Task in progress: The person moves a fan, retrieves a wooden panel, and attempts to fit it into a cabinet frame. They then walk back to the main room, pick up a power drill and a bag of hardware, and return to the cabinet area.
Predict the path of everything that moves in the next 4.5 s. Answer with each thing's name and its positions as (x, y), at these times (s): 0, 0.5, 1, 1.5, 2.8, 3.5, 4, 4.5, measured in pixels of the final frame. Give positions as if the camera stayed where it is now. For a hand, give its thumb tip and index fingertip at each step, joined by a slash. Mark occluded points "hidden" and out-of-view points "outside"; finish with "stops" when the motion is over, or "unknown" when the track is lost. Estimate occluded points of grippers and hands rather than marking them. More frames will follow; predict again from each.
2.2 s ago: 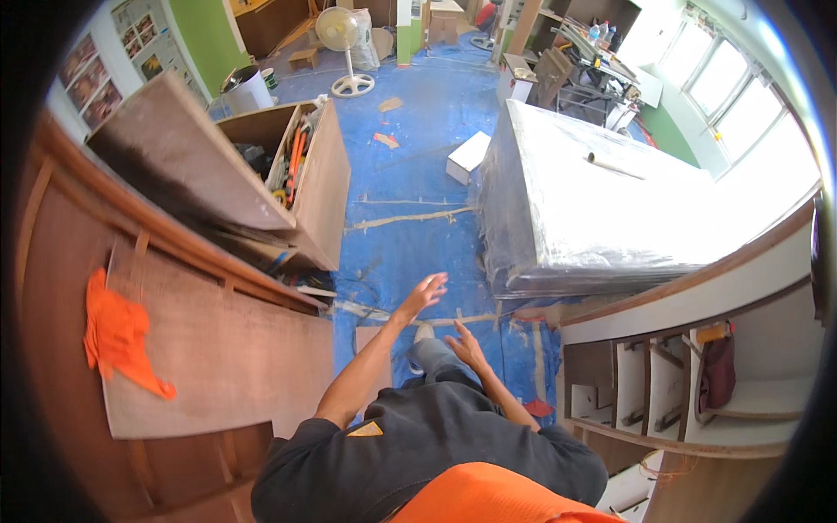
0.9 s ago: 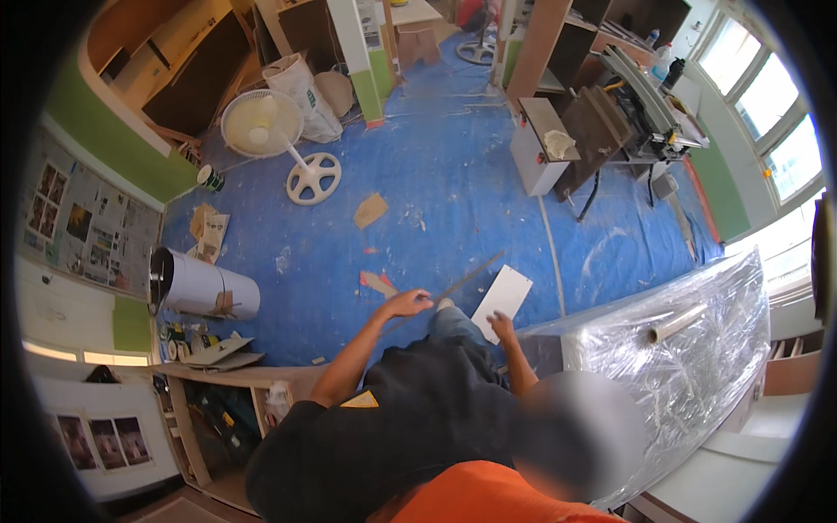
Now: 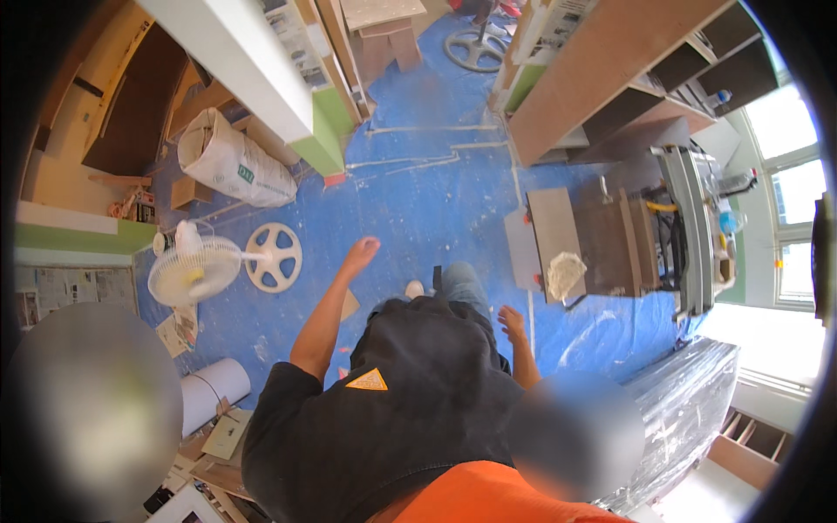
white pedestal fan: (216, 267) (216, 267) (216, 267) (216, 267) (210, 260) (225, 248) (255, 236) (284, 233)
left hand: (378, 244)/(378, 240) (393, 165)/(394, 170) (391, 66)/(390, 69) (445, 145)/(446, 154) (412, 222)/(418, 220) (431, 329)/(436, 325) (451, 340)/(457, 335) (386, 327)/(391, 323)
right hand: (501, 309)/(501, 307) (489, 114)/(490, 115) (484, 75)/(484, 79) (423, 55)/(419, 58) (164, 274)/(170, 267) (170, 244)/(176, 234) (216, 237)/(215, 226) (255, 236)/(255, 228)

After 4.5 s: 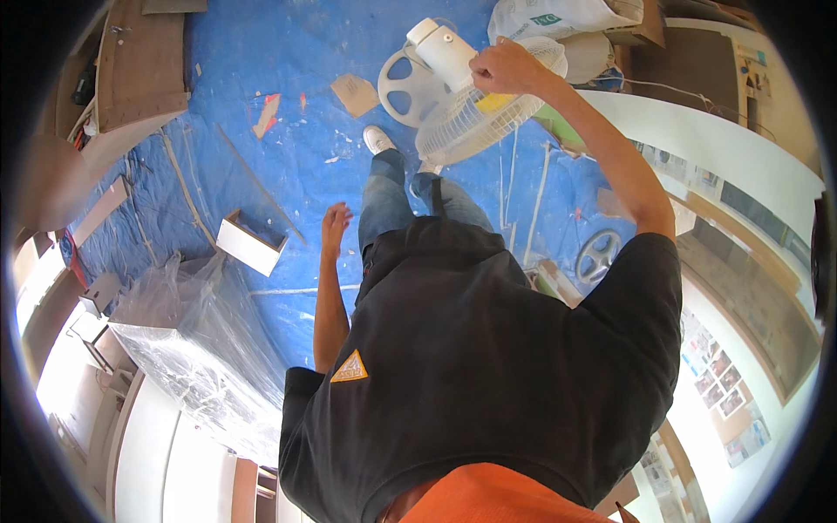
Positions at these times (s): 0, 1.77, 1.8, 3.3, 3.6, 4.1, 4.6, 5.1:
left hand: (342, 208)/(344, 204) (342, 127)/(343, 125) (342, 130)/(343, 128) (328, 180)/(333, 174) (329, 177)/(332, 169) (319, 182)/(322, 174) (323, 155)/(324, 148) (342, 150)/(339, 140)
right hand: (481, 81)/(493, 79) (461, 253)/(465, 252) (455, 257)/(459, 256) (428, 278)/(425, 273) (437, 270)/(435, 265) (445, 255)/(443, 251) (419, 249)/(414, 247) (407, 265)/(405, 262)

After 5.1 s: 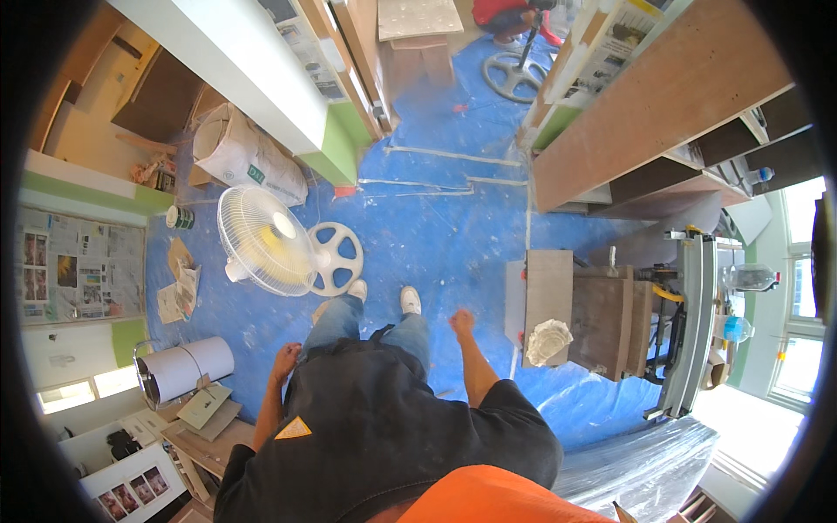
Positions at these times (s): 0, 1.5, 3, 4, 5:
left hand: (299, 347)/(299, 346) (286, 335)/(291, 336) (278, 352)/(283, 351) (261, 346)/(267, 345) (262, 352)/(268, 351)
right hand: (456, 309)/(453, 310) (383, 364)/(385, 358) (358, 402)/(362, 396) (332, 387)/(337, 383) (328, 390)/(332, 387)

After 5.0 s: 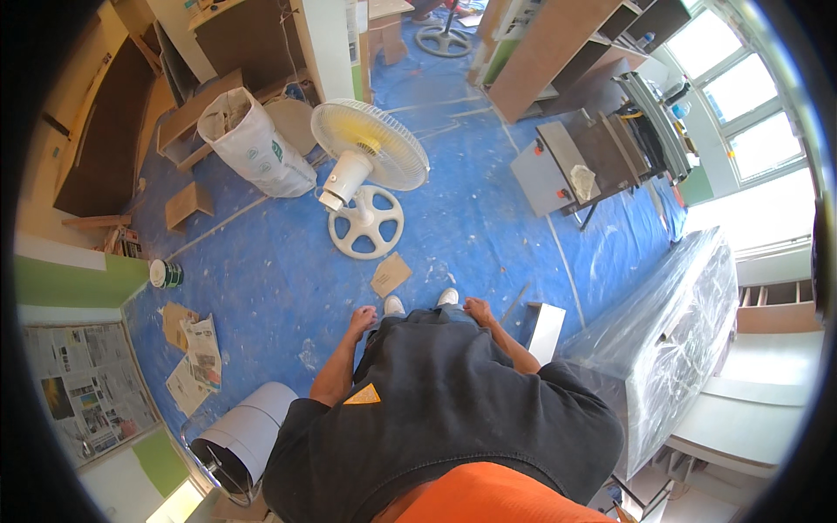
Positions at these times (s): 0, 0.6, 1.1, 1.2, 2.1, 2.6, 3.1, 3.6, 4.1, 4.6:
left hand: (374, 307)/(376, 307) (373, 310)/(376, 310) (350, 303)/(351, 301) (348, 326)/(350, 324) (393, 476)/(391, 471) outside outside outside outside outside
right hand: (466, 298)/(463, 299) (463, 299)/(459, 299) (480, 267)/(480, 271) (469, 253)/(468, 257) (359, 405)/(360, 403) outside outside outside/(332, 513) (338, 522)/(337, 507) outside/(338, 515)

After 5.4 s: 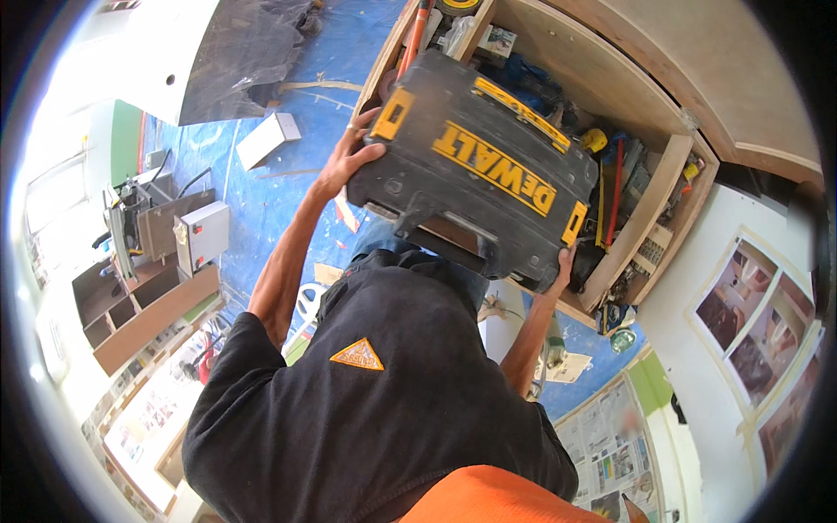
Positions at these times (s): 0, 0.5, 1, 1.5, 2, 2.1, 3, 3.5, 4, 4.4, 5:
black and yellow DeWalt tool case: (473, 173) (383, 148) stops
left hand: (381, 149)/(376, 116) (291, 134)/(301, 105) (294, 123)/(304, 106) (275, 165)/(292, 161) (298, 170)/(310, 165) (300, 167)/(313, 163) (300, 167)/(298, 175) (296, 178)/(298, 177) (298, 181)/(299, 179) (288, 175)/(293, 169) (340, 212)/(356, 208)
right hand: (564, 252)/(569, 231) (455, 223)/(480, 206) (458, 227)/(475, 217) (424, 263)/(419, 244) (417, 240)/(413, 236) (411, 236)/(408, 238) (408, 235)/(405, 236) (408, 243)/(408, 241) (405, 251)/(405, 248) (420, 256)/(424, 251) (429, 269)/(435, 266)

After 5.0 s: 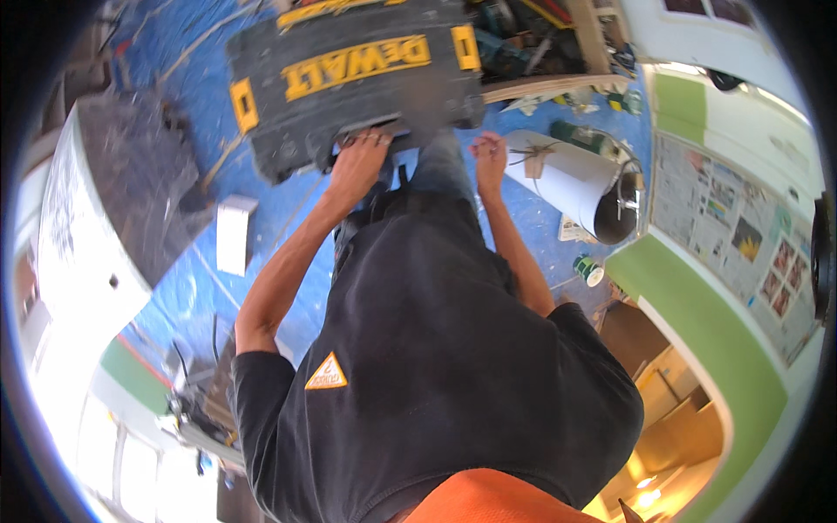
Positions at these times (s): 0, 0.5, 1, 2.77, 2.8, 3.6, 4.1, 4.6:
black and yellow DeWalt tool case: (357, 81) (368, 79) (367, 88) (335, 80) (333, 81) (376, 70) (459, 15) (459, 15)
yellow and black cordless drill: hidden hidden (427, 42) (466, 57) (477, 61) (589, 114) (612, 104) (630, 150)
left hand: (374, 155)/(385, 139) (381, 117)/(389, 90) outside outside outside (368, 171)/(364, 149) (529, 71)/(522, 63) (600, 51)/(600, 35)
right hand: (483, 141)/(485, 136) (487, 132)/(487, 126) (464, 74)/(471, 62) (453, 67)/(455, 62) (468, 71)/(468, 71) (576, 112)/(576, 109) (596, 104)/(595, 93) (615, 152)/(614, 150)

